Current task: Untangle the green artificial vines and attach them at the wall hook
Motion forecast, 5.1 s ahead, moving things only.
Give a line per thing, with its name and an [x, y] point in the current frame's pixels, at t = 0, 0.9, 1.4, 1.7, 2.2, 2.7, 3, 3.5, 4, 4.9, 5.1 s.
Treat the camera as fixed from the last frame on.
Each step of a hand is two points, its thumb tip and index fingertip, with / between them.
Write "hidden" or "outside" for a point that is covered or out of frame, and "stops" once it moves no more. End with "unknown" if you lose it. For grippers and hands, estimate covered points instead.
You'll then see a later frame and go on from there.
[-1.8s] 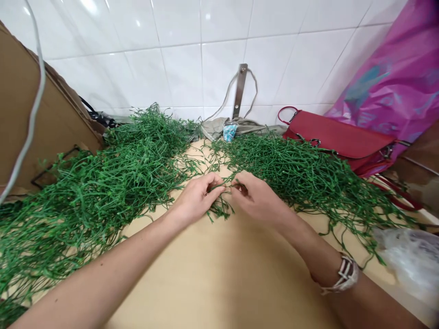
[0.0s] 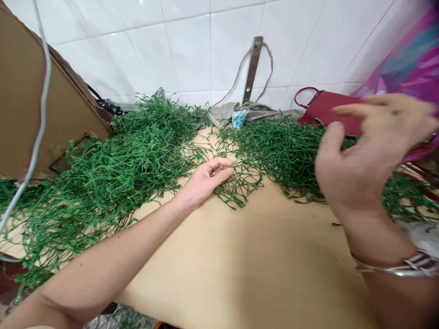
green artificial vine sprig: [233, 186] [233, 180] [236, 185] [230, 187] [224, 193] [224, 199] [229, 183] [235, 183] [230, 190] [226, 187] [224, 188]
left hand: [237, 171]/[233, 166] [235, 168]/[224, 167] [239, 179]/[231, 170] [233, 175]/[230, 176] [239, 165]/[232, 174] [236, 165]/[225, 175] [232, 159]/[224, 165] [237, 172]/[232, 169] [241, 166]/[232, 175] [233, 162]/[223, 169] [236, 165]/[228, 171]
right hand: [328, 125]/[299, 123] [255, 151]/[239, 162] [236, 172]/[241, 177] [232, 172]/[234, 174] [227, 173]/[232, 178] [234, 187]/[224, 199] [240, 175]/[235, 174] [232, 173]/[234, 174] [234, 176]/[235, 178] [257, 156]/[259, 158] [246, 161]/[248, 161]

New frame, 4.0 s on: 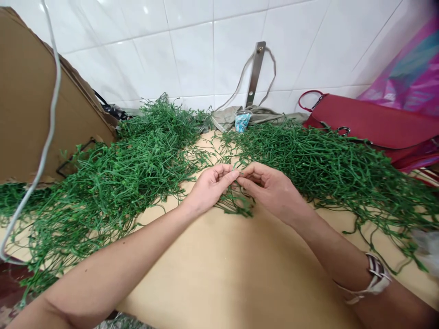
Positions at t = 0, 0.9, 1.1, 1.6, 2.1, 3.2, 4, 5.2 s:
green artificial vine sprig: [235, 195] [231, 191] [229, 193] [234, 189] [228, 192] [241, 187] [241, 201] [232, 195]
left hand: [246, 171]/[237, 179] [238, 167]/[227, 173] [241, 169]/[232, 175] [237, 167]/[235, 162] [223, 164]/[225, 166] [239, 167]/[238, 159] [246, 182]/[244, 173] [242, 172]/[236, 173]
right hand: [239, 181]/[240, 183] [262, 160]/[264, 162] [252, 165]/[253, 165] [301, 146]/[304, 124] [263, 166]/[252, 158] [262, 153]/[248, 168] [231, 188]/[239, 192] [237, 178]/[243, 188]

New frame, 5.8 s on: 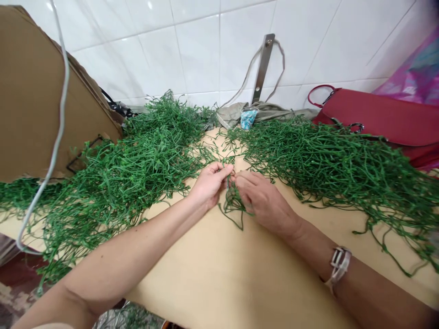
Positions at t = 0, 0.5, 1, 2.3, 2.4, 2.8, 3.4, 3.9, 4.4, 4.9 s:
green artificial vine sprig: [233, 196] [242, 185] [242, 187] [234, 179] [233, 178] [233, 181] [232, 184] [235, 182] [228, 170] [239, 177]
left hand: [243, 164]/[227, 174] [248, 169]/[236, 173] [248, 172]/[239, 175] [241, 164]/[233, 173] [240, 164]/[231, 171] [243, 165]/[234, 173] [244, 169]/[234, 176] [242, 169]/[235, 175] [228, 159]/[225, 166] [245, 167]/[238, 167]
right hand: [241, 187]/[236, 197] [247, 169]/[245, 181] [289, 153]/[281, 148] [249, 183]/[244, 189] [248, 183]/[241, 180] [244, 179]/[235, 174] [243, 177]/[237, 177] [248, 181]/[245, 185] [214, 219]/[216, 231] [301, 139]/[300, 131]

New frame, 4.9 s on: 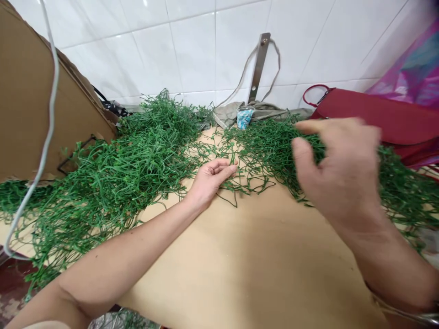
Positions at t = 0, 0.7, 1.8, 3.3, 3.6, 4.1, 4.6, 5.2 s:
green artificial vine sprig: [234, 176] [236, 183] [232, 171] [248, 190] [242, 188] [247, 188] [244, 190] [252, 171]
left hand: [241, 167]/[233, 166] [245, 168]/[237, 172] [233, 160]/[231, 154] [246, 185]/[243, 186] [242, 176]/[236, 180] [252, 179]/[241, 181] [249, 186]/[240, 193] [246, 177]/[241, 177]
right hand: [295, 138]/[294, 129] [244, 176]/[241, 188] unknown

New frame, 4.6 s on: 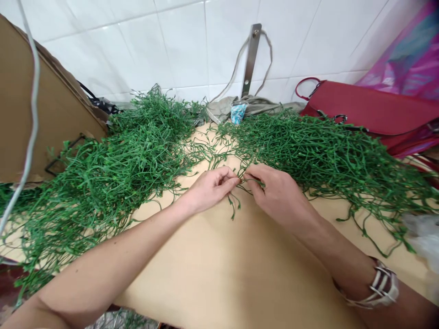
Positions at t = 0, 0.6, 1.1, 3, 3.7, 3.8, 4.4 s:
green artificial vine sprig: [239, 185] [246, 166] [246, 169] [225, 154] [224, 160] [226, 163] [223, 149]
left hand: [243, 180]/[234, 187] [240, 172]/[236, 172] [240, 178]/[236, 175] [239, 162]/[227, 170] [237, 162]/[227, 170] [236, 167]/[231, 172] [239, 161]/[224, 167]
right hand: [249, 178]/[252, 187] [274, 155]/[275, 155] [238, 178]/[243, 187] unknown

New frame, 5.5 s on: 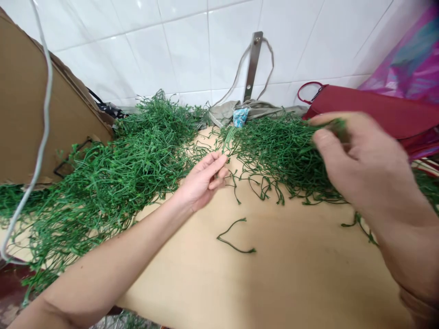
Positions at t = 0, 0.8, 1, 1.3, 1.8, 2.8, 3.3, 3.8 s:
green artificial vine sprig: [226, 144] [249, 179] [246, 155] hidden hidden hidden hidden hidden
green artificial vine sprig: hidden hidden hidden hidden hidden [249, 85] [241, 69] [234, 60]
left hand: [229, 154]/[222, 163] [259, 151]/[251, 169] [213, 63]/[218, 97] unknown
right hand: [306, 142]/[304, 136] [230, 195]/[224, 174] [234, 193]/[227, 175] [237, 190]/[230, 178] [247, 186]/[231, 174] [312, 33]/[298, 40] [260, 62]/[240, 60] [246, 40]/[233, 70]

